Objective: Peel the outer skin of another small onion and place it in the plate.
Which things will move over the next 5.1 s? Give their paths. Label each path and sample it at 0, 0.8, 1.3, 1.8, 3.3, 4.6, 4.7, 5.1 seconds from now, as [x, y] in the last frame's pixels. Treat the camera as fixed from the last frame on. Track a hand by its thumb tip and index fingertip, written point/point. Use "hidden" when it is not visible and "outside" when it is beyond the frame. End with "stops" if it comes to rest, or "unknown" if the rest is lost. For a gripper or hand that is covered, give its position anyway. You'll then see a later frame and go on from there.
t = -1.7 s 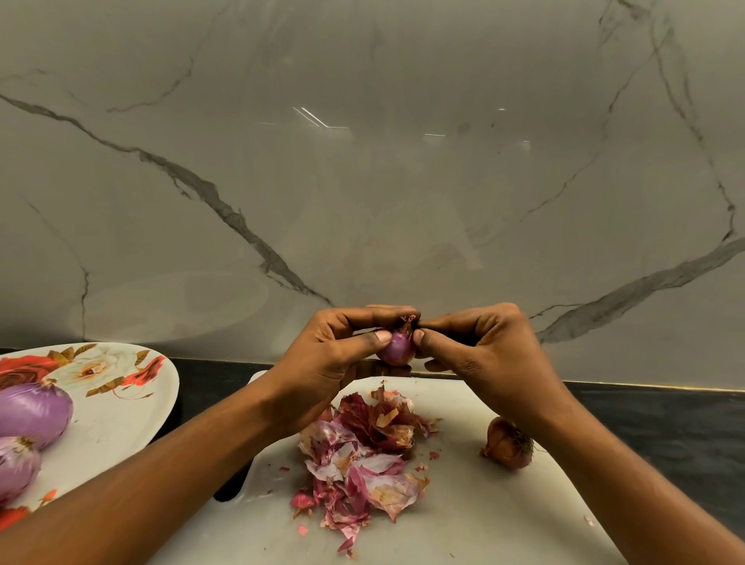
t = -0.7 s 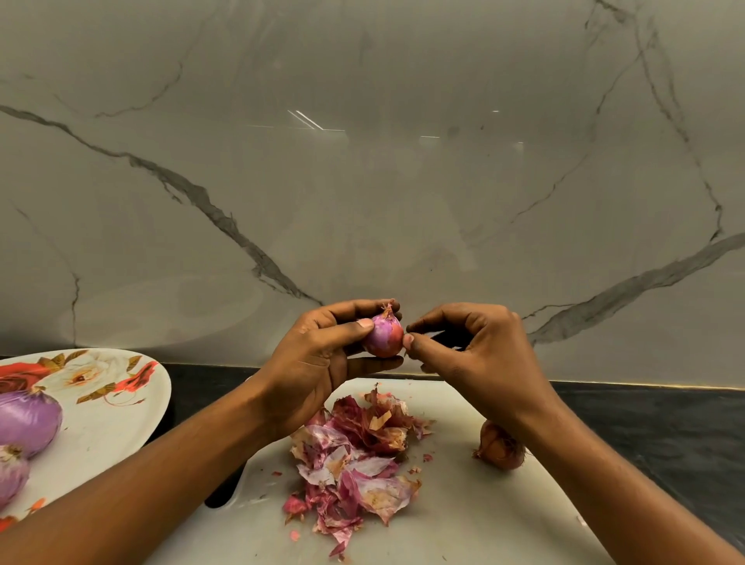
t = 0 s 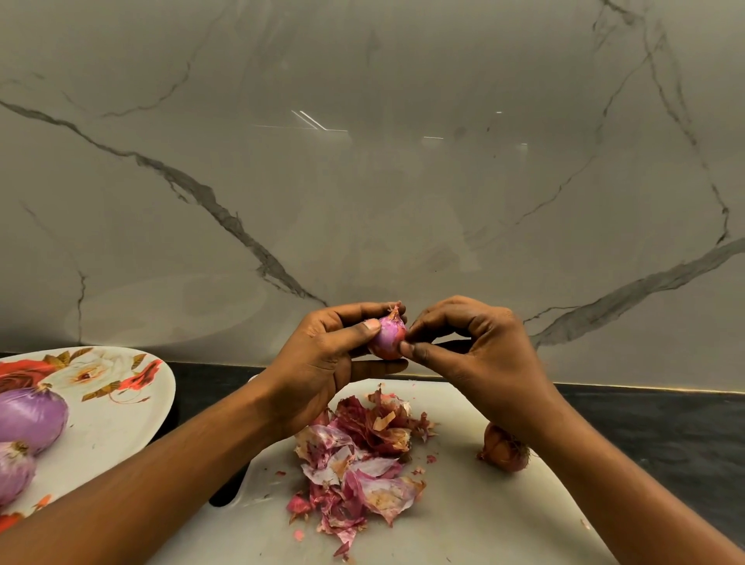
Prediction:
right hand: [409, 351]/[409, 338] [406, 351]/[401, 341] [407, 350]/[401, 331] [408, 351]/[403, 338] [404, 352]/[396, 322] [414, 346]/[403, 325] [414, 344]/[402, 326] [416, 338]/[406, 329]

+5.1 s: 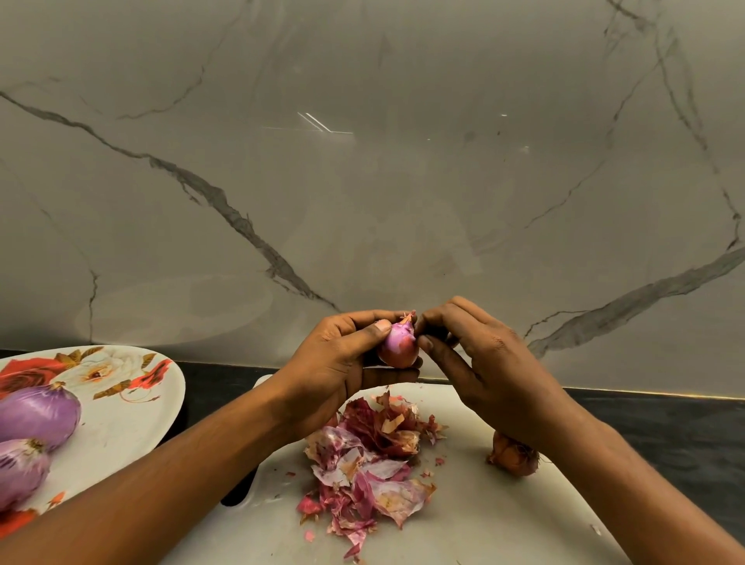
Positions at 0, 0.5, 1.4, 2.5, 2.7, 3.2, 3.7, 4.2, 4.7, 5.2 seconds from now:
small purple onion: [399, 345] [378, 327] [409, 346] [392, 336] [388, 333] [403, 344] [399, 338] [400, 337] [394, 338] [405, 343]
left hand: [388, 329]/[411, 322] [372, 308]/[397, 306] [400, 334]/[420, 324] [379, 317]/[388, 313] [375, 313]/[385, 310] [390, 328]/[402, 323] [385, 320]/[395, 314] [383, 320]/[393, 314] [379, 320]/[388, 312] [392, 325]/[403, 317]
right hand: [426, 341]/[416, 332] [421, 358]/[413, 351] [417, 353]/[406, 334] [423, 350]/[426, 351] [425, 364]/[429, 350] [417, 354]/[412, 338] [424, 350]/[414, 333] [424, 361]/[410, 330] [435, 355]/[423, 346] [421, 345]/[416, 329]

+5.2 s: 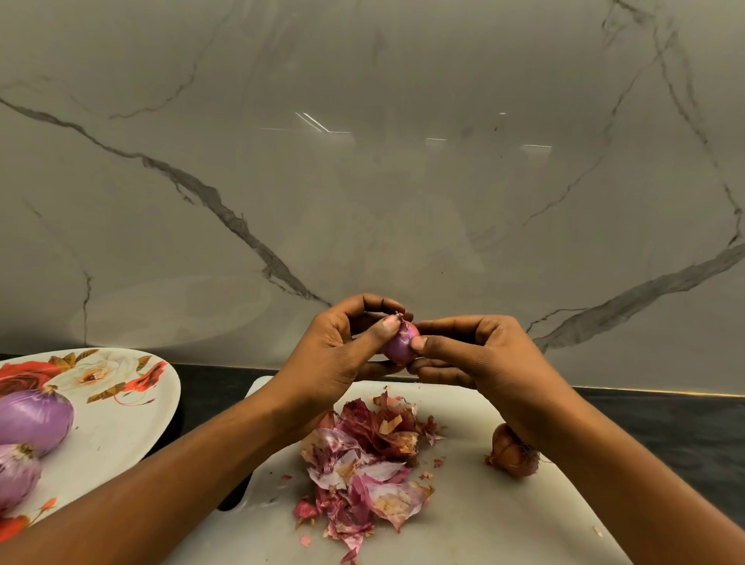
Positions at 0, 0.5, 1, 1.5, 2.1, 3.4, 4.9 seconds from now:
small purple onion: [402, 343] [403, 335] [404, 333] [406, 342] [402, 335] [398, 326] [402, 355]
left hand: [389, 325]/[400, 316] [393, 336]/[403, 309] [391, 332]/[406, 310] [395, 341]/[406, 315] [392, 336]/[401, 311] [392, 331]/[394, 304] [400, 347]/[411, 330]

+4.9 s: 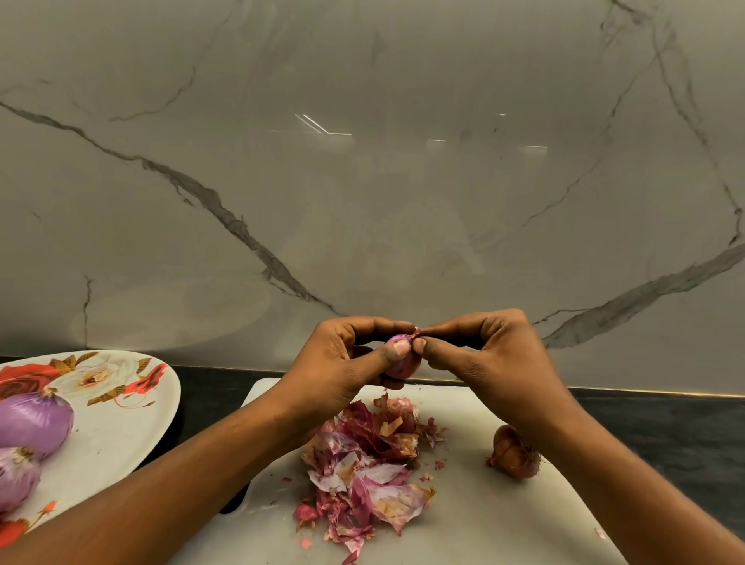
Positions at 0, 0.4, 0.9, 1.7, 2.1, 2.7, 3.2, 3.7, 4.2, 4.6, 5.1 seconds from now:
small purple onion: [403, 356] [403, 352] [398, 340] [397, 346] [389, 336] [386, 333] [390, 333] [398, 336] stops
left hand: [400, 349]/[411, 331] [398, 345]/[410, 330] [386, 332]/[405, 318] [386, 333]/[398, 321] [377, 323]/[389, 313] [387, 328]/[384, 313] [378, 317]/[391, 313] [387, 330]/[394, 313] [383, 327]/[391, 313] [380, 327]/[389, 310] [386, 329]/[391, 313]
right hand: [421, 343]/[415, 333] [426, 337]/[418, 329] [430, 326]/[426, 325] [414, 356]/[408, 334] [418, 362]/[414, 354] [426, 364]/[423, 359] [431, 364]/[428, 353] [430, 342]/[419, 338] [421, 354]/[419, 358] [411, 365]/[411, 352] [428, 357]/[426, 365]

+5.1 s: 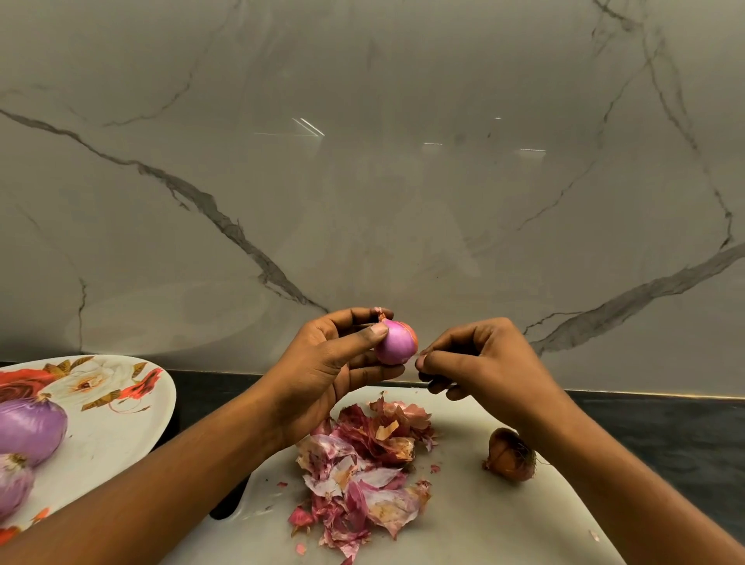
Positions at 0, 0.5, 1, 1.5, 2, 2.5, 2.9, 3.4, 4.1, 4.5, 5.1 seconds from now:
small purple onion: [396, 341] [397, 346] [400, 348] [404, 363] [400, 354] [397, 347] [400, 348] [395, 339] [401, 347] [399, 340] [387, 328]
left hand: [382, 333]/[387, 317] [382, 344]/[390, 320] [384, 344]/[394, 321] [388, 362]/[401, 336] [385, 354]/[397, 329] [388, 351]/[394, 320] [390, 353]/[395, 321] [379, 341]/[388, 314] [388, 348]/[397, 320] [387, 344]/[392, 316] [375, 327]/[379, 305]
right hand: [424, 361]/[422, 368] [425, 341]/[417, 351] [426, 355]/[407, 338] [419, 349]/[412, 361] [423, 347]/[410, 347] [422, 347]/[419, 341] [430, 345]/[429, 348] [423, 359]/[420, 347] [423, 360]/[415, 344] [424, 334]/[415, 345] [425, 353]/[426, 357]

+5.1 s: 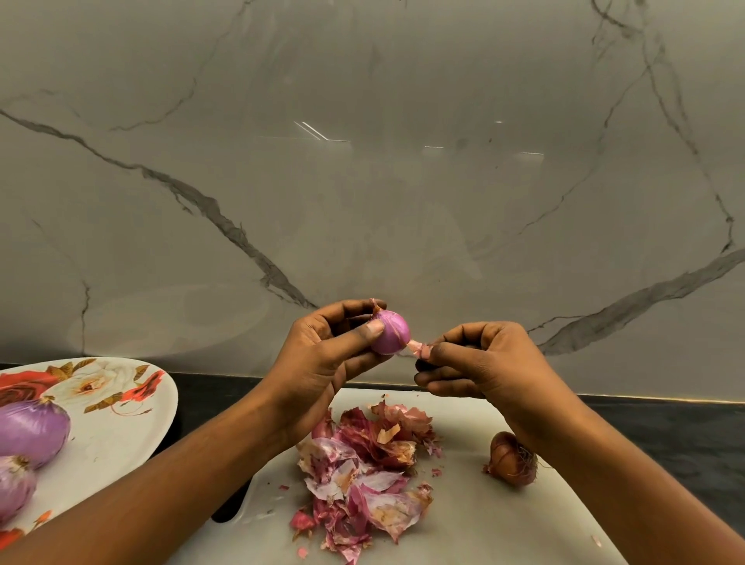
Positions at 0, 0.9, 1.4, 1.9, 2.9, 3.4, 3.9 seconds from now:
small purple onion: [389, 331] [399, 341] [395, 335] [391, 336] [402, 347] [397, 339] [400, 334]
left hand: [377, 331]/[380, 308] [385, 335]/[397, 316] [382, 329]/[393, 310] [374, 324]/[389, 314] [395, 360]/[402, 321] [392, 352]/[396, 316] [391, 345]/[399, 311]
right hand: [426, 357]/[428, 361] [420, 357]/[416, 337] [421, 354]/[415, 337] [431, 357]/[427, 347] [419, 357]/[413, 346] [425, 344]/[415, 348] [424, 361]/[418, 341]

